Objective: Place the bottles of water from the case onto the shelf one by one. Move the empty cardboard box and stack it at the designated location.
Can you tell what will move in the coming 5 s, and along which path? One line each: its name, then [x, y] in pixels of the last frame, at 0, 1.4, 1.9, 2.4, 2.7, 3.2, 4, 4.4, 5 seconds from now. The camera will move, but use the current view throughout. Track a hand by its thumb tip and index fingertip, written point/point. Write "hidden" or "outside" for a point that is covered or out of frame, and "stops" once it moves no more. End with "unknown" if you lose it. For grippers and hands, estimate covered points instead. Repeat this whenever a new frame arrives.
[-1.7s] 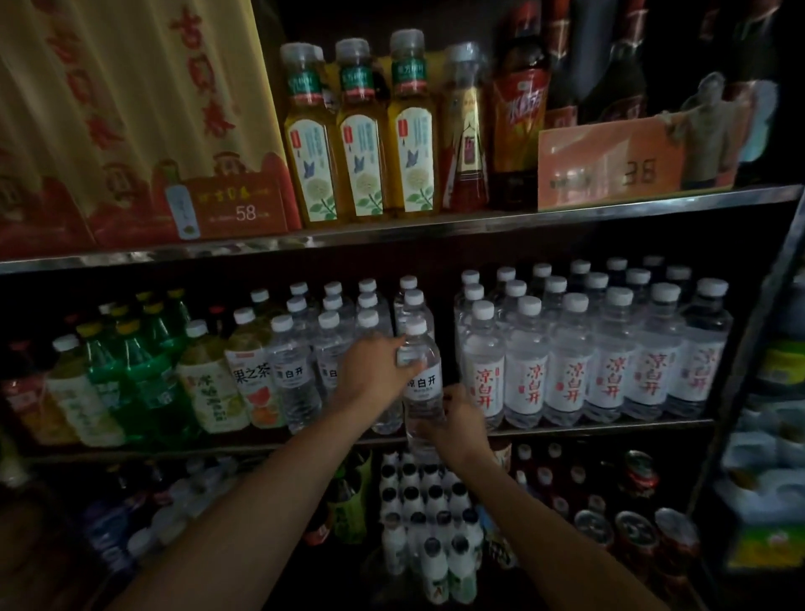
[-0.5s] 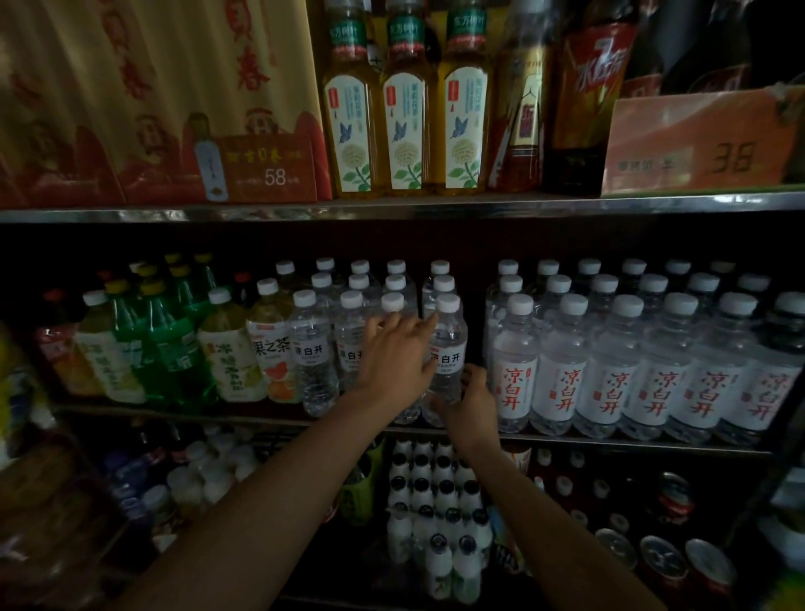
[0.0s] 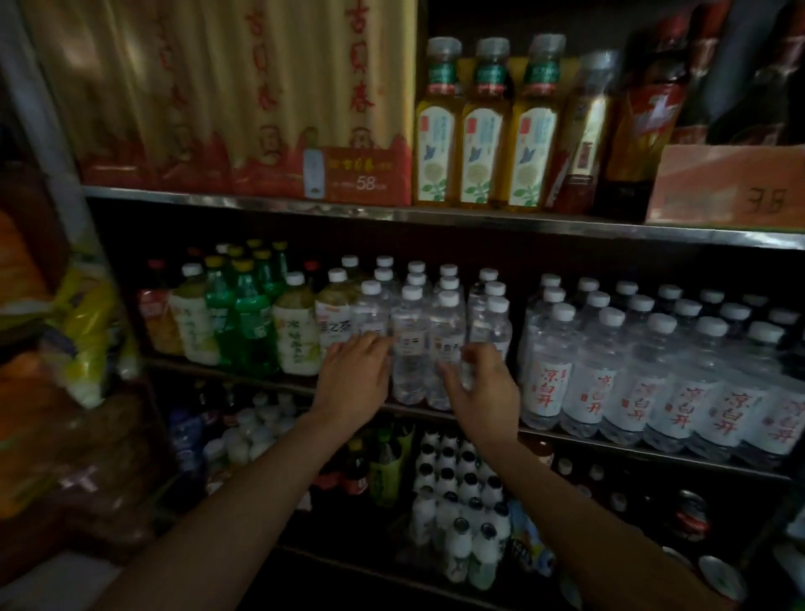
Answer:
left hand: [386, 357]/[393, 336] outside outside outside outside outside unknown
right hand: [443, 363]/[461, 354] outside outside outside outside outside unknown

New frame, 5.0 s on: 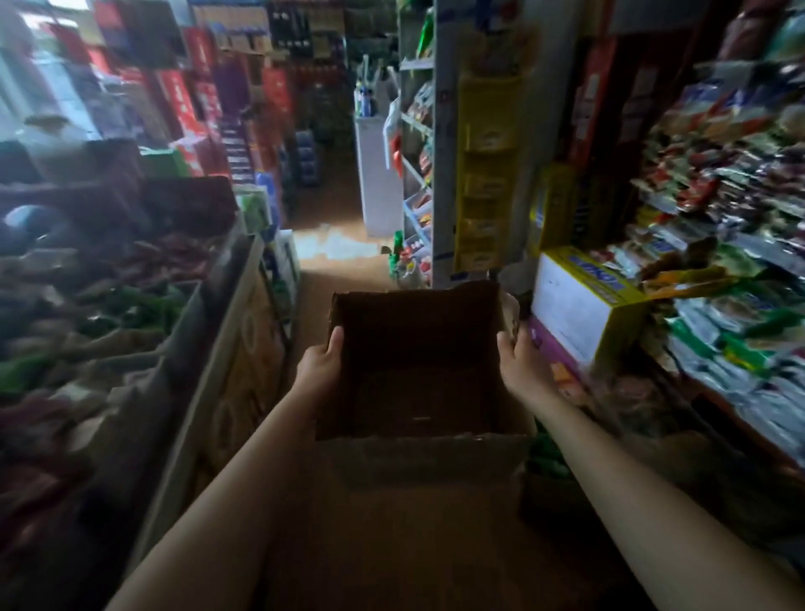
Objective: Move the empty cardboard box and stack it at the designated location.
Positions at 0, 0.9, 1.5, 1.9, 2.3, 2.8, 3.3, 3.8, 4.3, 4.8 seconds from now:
small cardboard box with torn edges: [423, 380] [349, 219] [334, 171] [327, 151] [323, 137] [326, 128] [321, 124] [316, 119] [313, 118] [309, 123]
left hand: [340, 326]/[343, 364] [303, 187]/[304, 209] [303, 147]/[302, 168] [299, 133]/[300, 148] [301, 120]/[297, 129] [308, 112]/[308, 124] [305, 110]/[305, 120] [302, 108]/[301, 116] [299, 108]/[298, 114] [295, 116]/[297, 122]
right hand: [501, 330]/[519, 320] [383, 188]/[394, 189] [357, 148]/[366, 151] [346, 131]/[353, 135] [340, 121]/[346, 124] [341, 114]/[346, 117] [333, 111]/[338, 114] [327, 108]/[331, 110] [322, 108]/[325, 109] [316, 115]/[318, 116]

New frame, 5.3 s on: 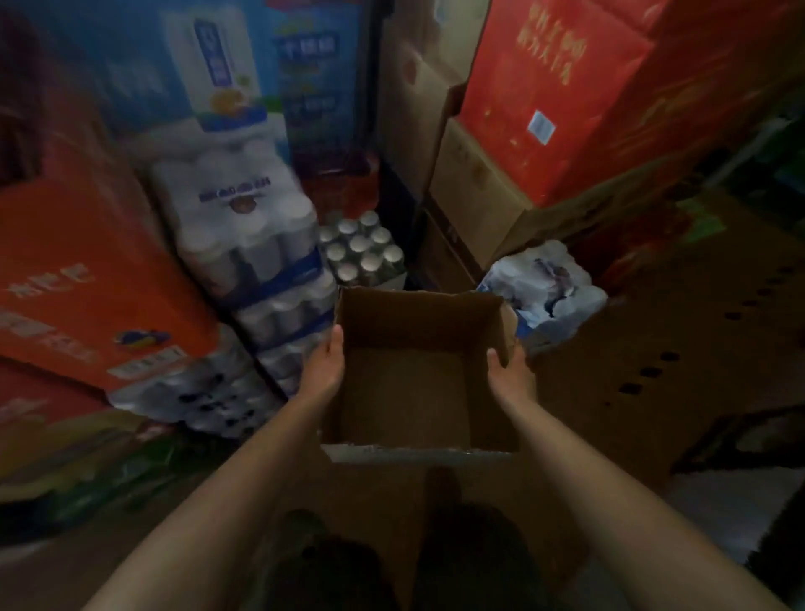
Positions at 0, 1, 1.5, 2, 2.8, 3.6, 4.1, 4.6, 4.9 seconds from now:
small cardboard box with torn edges: [419, 374] [405, 374] [396, 360] [395, 346] hidden hidden hidden hidden hidden
right hand: [494, 347]/[515, 335] [428, 342]/[442, 332] [418, 347]/[433, 330] [407, 340]/[407, 343] [188, 372]/[199, 370] unknown

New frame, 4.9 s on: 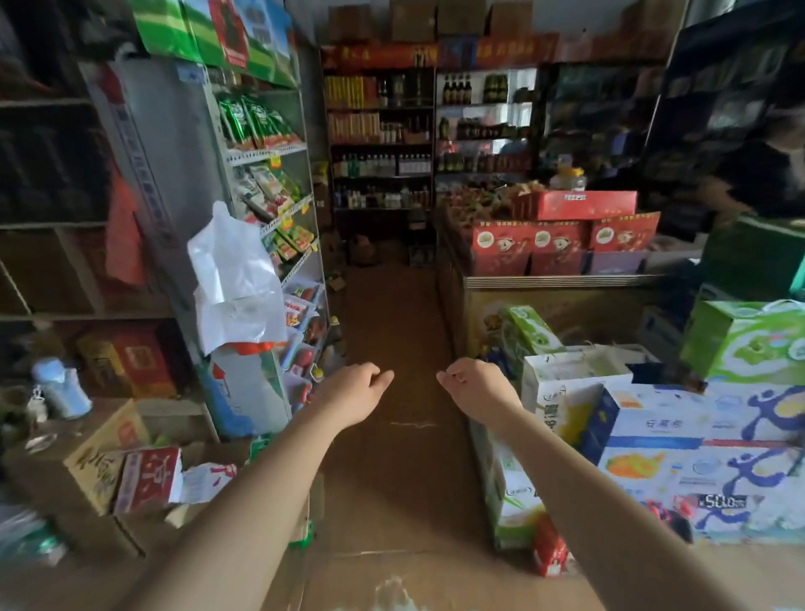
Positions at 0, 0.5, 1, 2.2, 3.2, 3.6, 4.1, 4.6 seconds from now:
left hand: [393, 371]/[378, 369] [394, 255]/[386, 258] [376, 212]/[372, 219] [373, 185]/[371, 193] [351, 190]/[350, 197] [332, 197]/[332, 203] [323, 220]/[327, 226] [322, 246]/[325, 252]
right hand: [439, 368]/[447, 373] [429, 251]/[430, 261] [398, 210]/[401, 217] [386, 182]/[388, 185] [358, 186]/[362, 191] [339, 192]/[343, 197] [328, 213]/[332, 218] [324, 237]/[327, 243]

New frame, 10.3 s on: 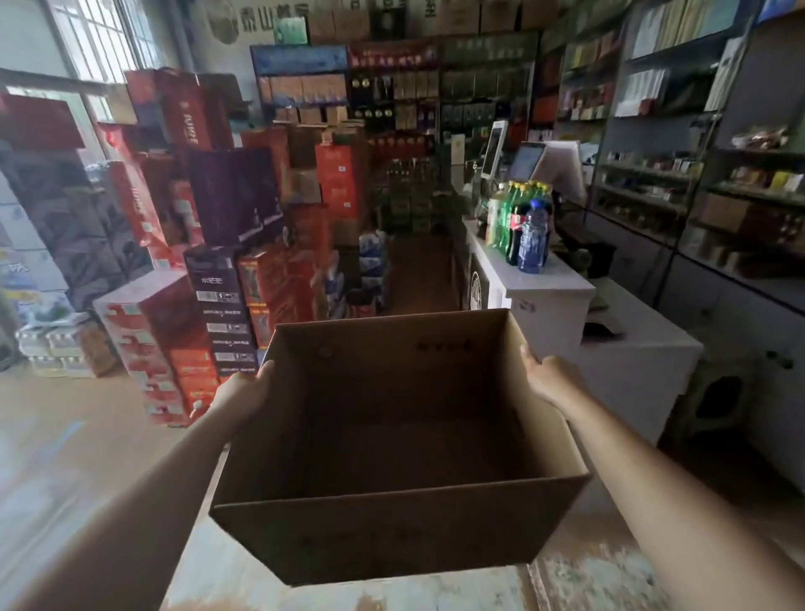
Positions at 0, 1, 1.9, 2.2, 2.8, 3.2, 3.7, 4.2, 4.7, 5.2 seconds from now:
large brown cardboard box: [398, 435] [395, 261] [407, 229] [410, 223] [413, 230] [412, 250] [413, 275] stops
left hand: [272, 359]/[266, 400] [346, 233]/[343, 249] [374, 217]/[374, 227] [381, 214]/[381, 222] [388, 224]/[388, 232] [387, 246]/[388, 252] [389, 271]/[389, 278] [390, 278]/[389, 285] [389, 278]/[389, 283] [397, 282]/[391, 286]
right hand: [525, 345]/[538, 380] [446, 232]/[454, 249] [441, 212]/[445, 224] [442, 210]/[444, 222] [438, 221]/[439, 230] [435, 242]/[435, 249] [434, 267]/[436, 276] [436, 276]/[438, 282] stops

